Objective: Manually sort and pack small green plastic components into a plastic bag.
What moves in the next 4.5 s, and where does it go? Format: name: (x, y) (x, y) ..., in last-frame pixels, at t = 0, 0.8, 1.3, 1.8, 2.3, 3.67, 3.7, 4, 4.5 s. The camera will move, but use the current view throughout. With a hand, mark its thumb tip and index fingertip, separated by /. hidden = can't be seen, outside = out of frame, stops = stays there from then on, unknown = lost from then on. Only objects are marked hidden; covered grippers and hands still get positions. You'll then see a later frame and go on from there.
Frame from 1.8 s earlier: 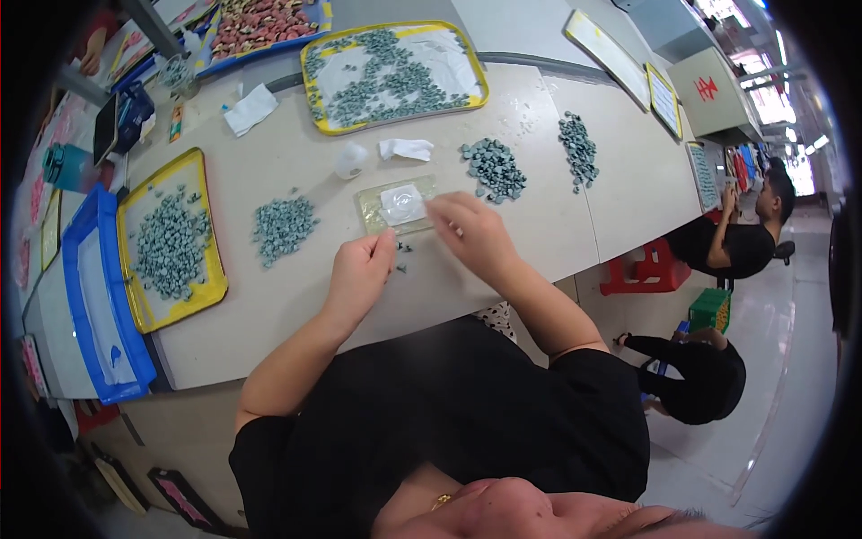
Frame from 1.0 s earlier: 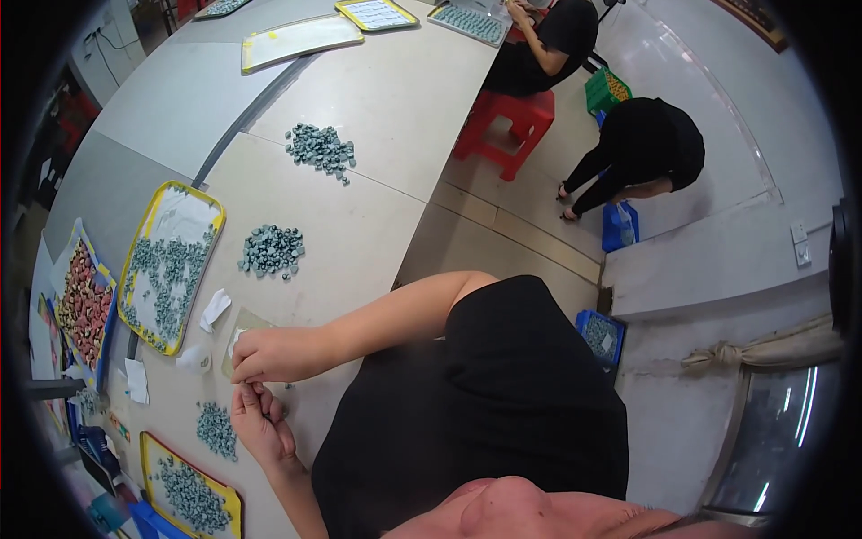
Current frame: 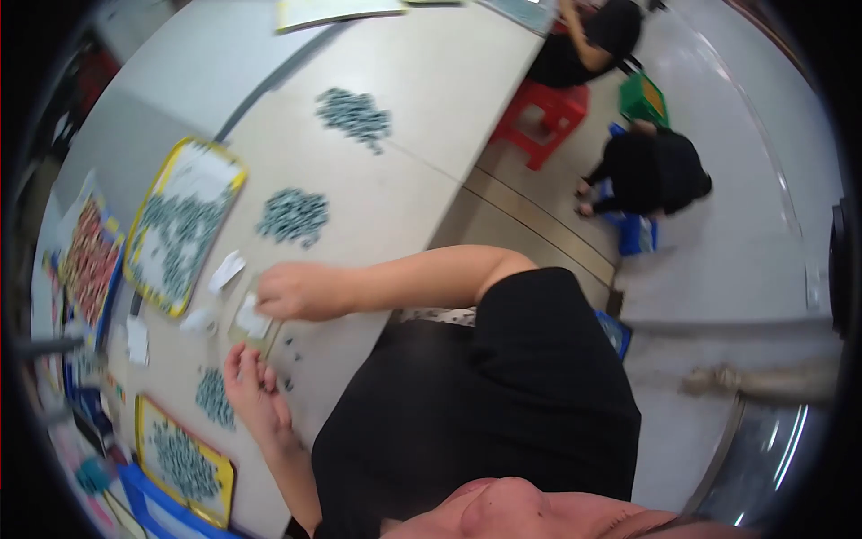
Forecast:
small dark green plastic cap: hidden (223, 323) (221, 332) (226, 336) (220, 355) (235, 289) (233, 291) (229, 328) (232, 354)
handful of green plastic components: hidden hidden (221, 379) hidden hidden (233, 388) (233, 388) (239, 385) (241, 391)
left hand: (244, 353)/(242, 342) (215, 358)/(226, 352) (216, 361)/(225, 355) (212, 363)/(228, 368) (205, 373)/(224, 382) (208, 368)/(226, 376) (209, 368)/(226, 376) (215, 366)/(234, 369) (217, 374)/(239, 375)
right hand: (278, 315)/(268, 310) (249, 319)/(222, 323) (245, 328)/(221, 330) (228, 335)/(230, 334) (228, 353)/(222, 351) (240, 285)/(239, 287) (239, 287)/(238, 290) (233, 327)/(232, 325) (242, 355)/(234, 350)

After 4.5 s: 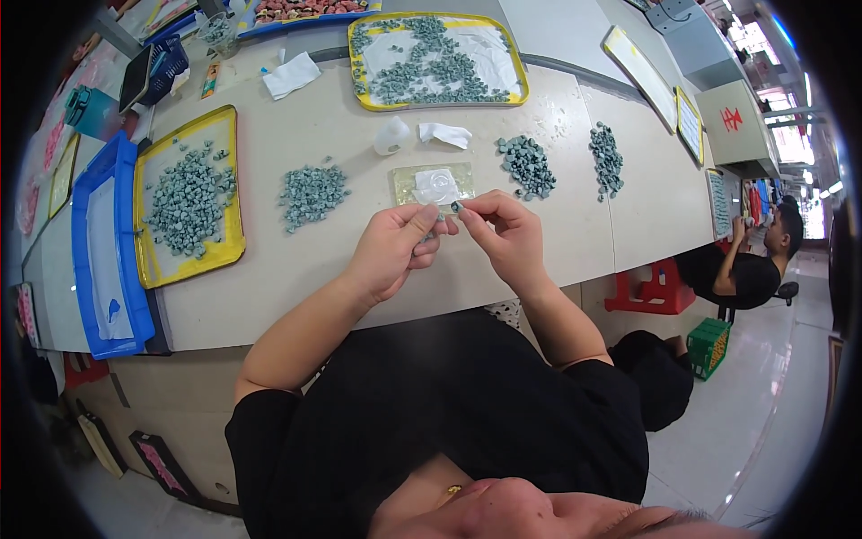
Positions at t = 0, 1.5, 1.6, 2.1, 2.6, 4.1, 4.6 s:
small dark green plastic cap: (455, 206) (455, 208) (461, 205) (456, 211) (435, 218) (418, 229) hidden
left hand: (430, 202)/(443, 225) (407, 193)/(428, 210) (411, 194)/(429, 212) (425, 204)/(430, 231) (421, 205)/(403, 238) (411, 218)/(411, 232) (399, 201)/(390, 225)
right hand: (463, 217)/(463, 206) (466, 218)/(462, 210) (469, 215)/(466, 206) (465, 217)/(465, 206) (449, 227)/(446, 217) (418, 230)/(418, 224) (440, 217)/(433, 206)

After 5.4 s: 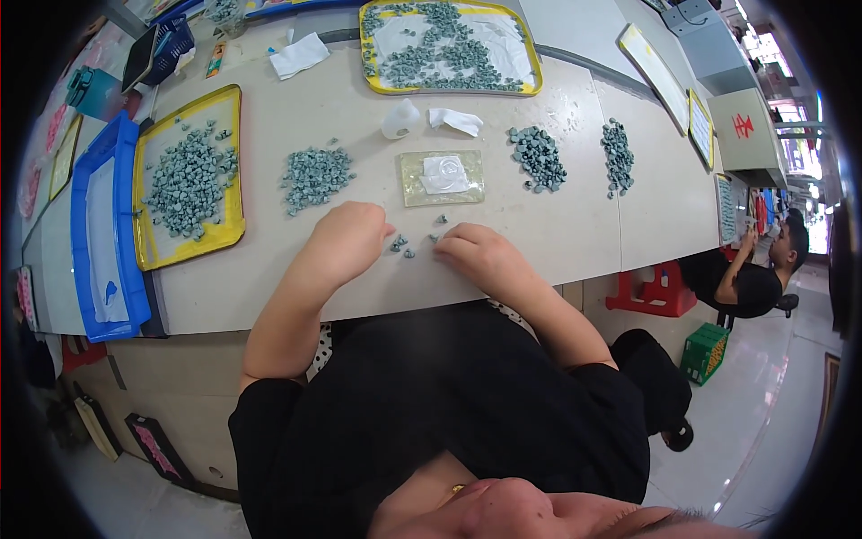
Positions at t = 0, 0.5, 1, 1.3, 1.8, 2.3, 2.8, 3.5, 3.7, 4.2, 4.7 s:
small dark green plastic cap: hidden hidden (530, 182) (527, 184) (450, 197) (442, 203) (449, 171) (431, 181) (429, 186) (413, 190) (406, 190)
handful of green plastic components: hidden hidden hidden (395, 191) (404, 211) (400, 211) (389, 201) hidden hidden hidden hidden
left hand: (390, 224)/(376, 229) (445, 225)/(446, 240) (421, 191)/(432, 193) (425, 187)/(438, 182) (439, 199)/(448, 213) (432, 205)/(441, 208) (414, 194)/(426, 187) (403, 181)/(412, 204) (404, 180)/(414, 203) (402, 178)/(408, 202) (391, 183)/(389, 203)
right hand: (450, 260)/(438, 249) (450, 239)/(457, 227) (535, 183)/(532, 172) (525, 187)/(524, 175) (454, 206)/(447, 188) (453, 214)/(448, 198) (471, 191)/(459, 172) (439, 188)/(437, 190) (436, 196)/(438, 193) (424, 203)/(422, 194) (418, 201)/(413, 187)

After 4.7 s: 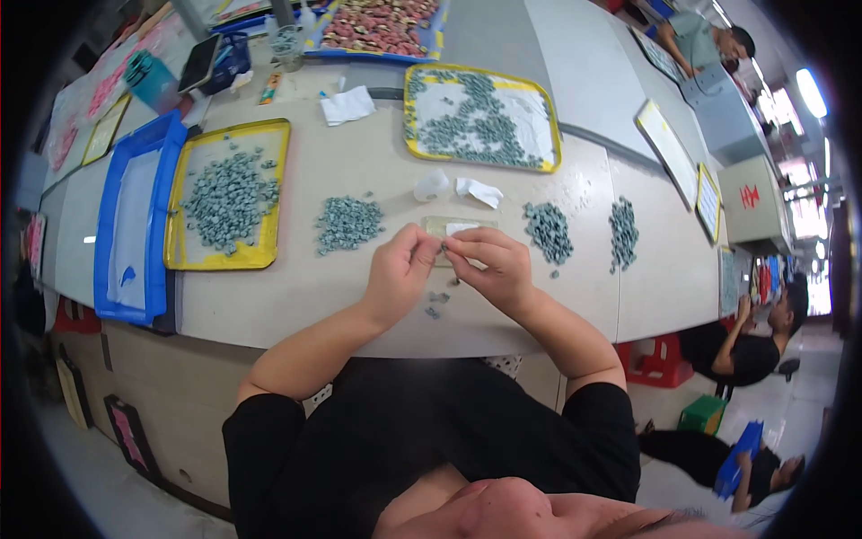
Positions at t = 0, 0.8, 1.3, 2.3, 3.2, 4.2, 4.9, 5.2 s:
small dark green plastic cap: (444, 245) (467, 256) (477, 293) hidden hidden hidden hidden hidden
small dark green plastic cap: hidden hidden hidden hidden (485, 242) (507, 237) (492, 230) (490, 234)
handful of green plastic components: hidden (439, 260) (449, 299) (457, 284) hidden hidden hidden (429, 241)
left hand: (434, 239)/(429, 253) (462, 250)/(460, 264) (470, 288)/(464, 298) (457, 267)/(464, 263) (436, 329)/(437, 320) (460, 245)/(462, 250) (455, 237)/(466, 239) (447, 232)/(457, 225)
right hand: (451, 255)/(451, 244) (534, 248)/(530, 231) (482, 299)/(478, 286) (556, 226)/(553, 221) (493, 246)/(488, 240) (511, 241)/(505, 232) (500, 241)/(498, 232) (497, 248)/(495, 239)

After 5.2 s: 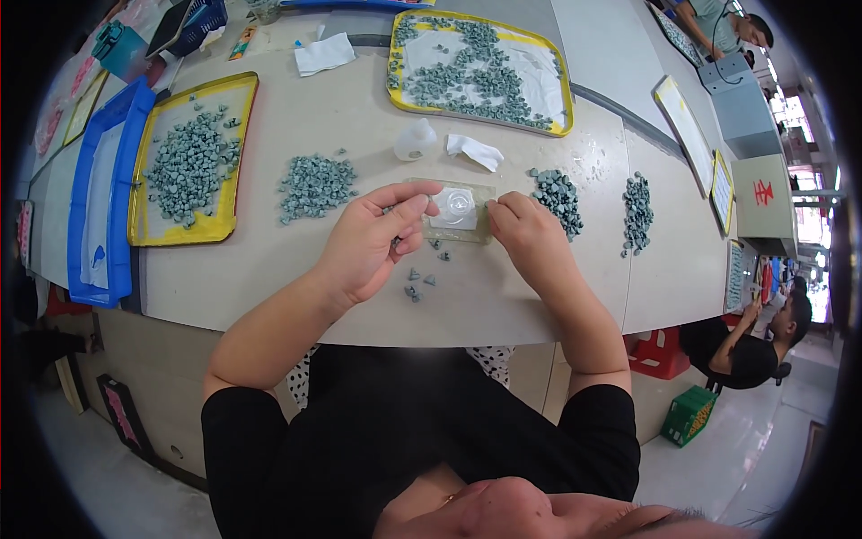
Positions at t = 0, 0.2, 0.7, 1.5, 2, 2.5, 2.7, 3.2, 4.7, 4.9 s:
small dark green plastic cap: (488, 203) (486, 202) (468, 205) (463, 225) (463, 234) (452, 248) (453, 243) (459, 243) (453, 297) (453, 297)
handful of green plastic components: (391, 212) (393, 210) (403, 217) hidden hidden hidden hidden hidden (412, 232) (406, 239)
left hand: (419, 198)/(436, 188) (422, 200)/(432, 187) (426, 205)/(428, 215) (437, 215)/(433, 253) (438, 211)/(432, 253) (437, 224)/(439, 248) (434, 222)/(434, 236) (466, 224)/(452, 236) (426, 200)/(442, 197) (426, 202)/(444, 197)
right hand: (497, 224)/(495, 210) (495, 218)/(492, 204) (486, 225)/(477, 207) (466, 231)/(465, 232) (463, 238)/(466, 234) (448, 246)/(452, 238) (445, 240)/(451, 230) (478, 236)/(475, 234) (489, 206)/(487, 196) (479, 212)/(476, 201)

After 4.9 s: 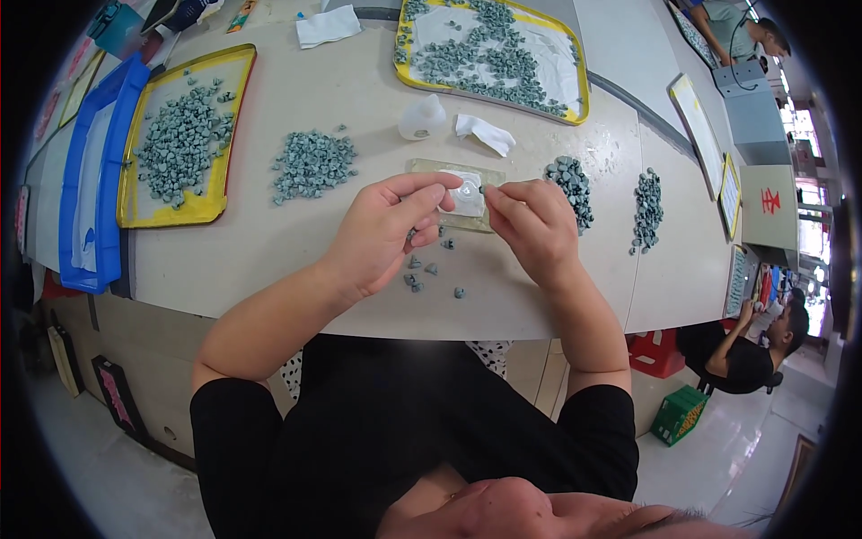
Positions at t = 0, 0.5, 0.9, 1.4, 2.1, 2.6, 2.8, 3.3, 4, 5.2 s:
small dark green plastic cap: (482, 189) (469, 193) (469, 202) (459, 212) (443, 219) (437, 227) (447, 230) hidden hidden hidden
small dark green plastic cap: hidden hidden hidden hidden hidden hidden hidden hidden (499, 189) (471, 190)
handful of green plastic components: (412, 232) (401, 198) hidden hidden hidden hidden hidden hidden hidden (406, 203)
left hand: (438, 188)/(459, 183) (433, 181)/(446, 176) (436, 188)/(441, 214) (439, 190)/(425, 232) (437, 196)/(420, 240) (423, 206)/(422, 241) (436, 211)/(423, 243) (465, 221)/(441, 246) (454, 201)/(466, 213) (433, 195)/(448, 193)
right hand: (497, 203)/(496, 190) (487, 215)/(480, 197) (476, 208)/(475, 203) (469, 217)/(467, 222) (454, 230)/(455, 222) (441, 235)/(445, 226) (451, 234)/(454, 226) (521, 200)/(517, 186) (513, 199)/(507, 182) (489, 219)/(477, 192)

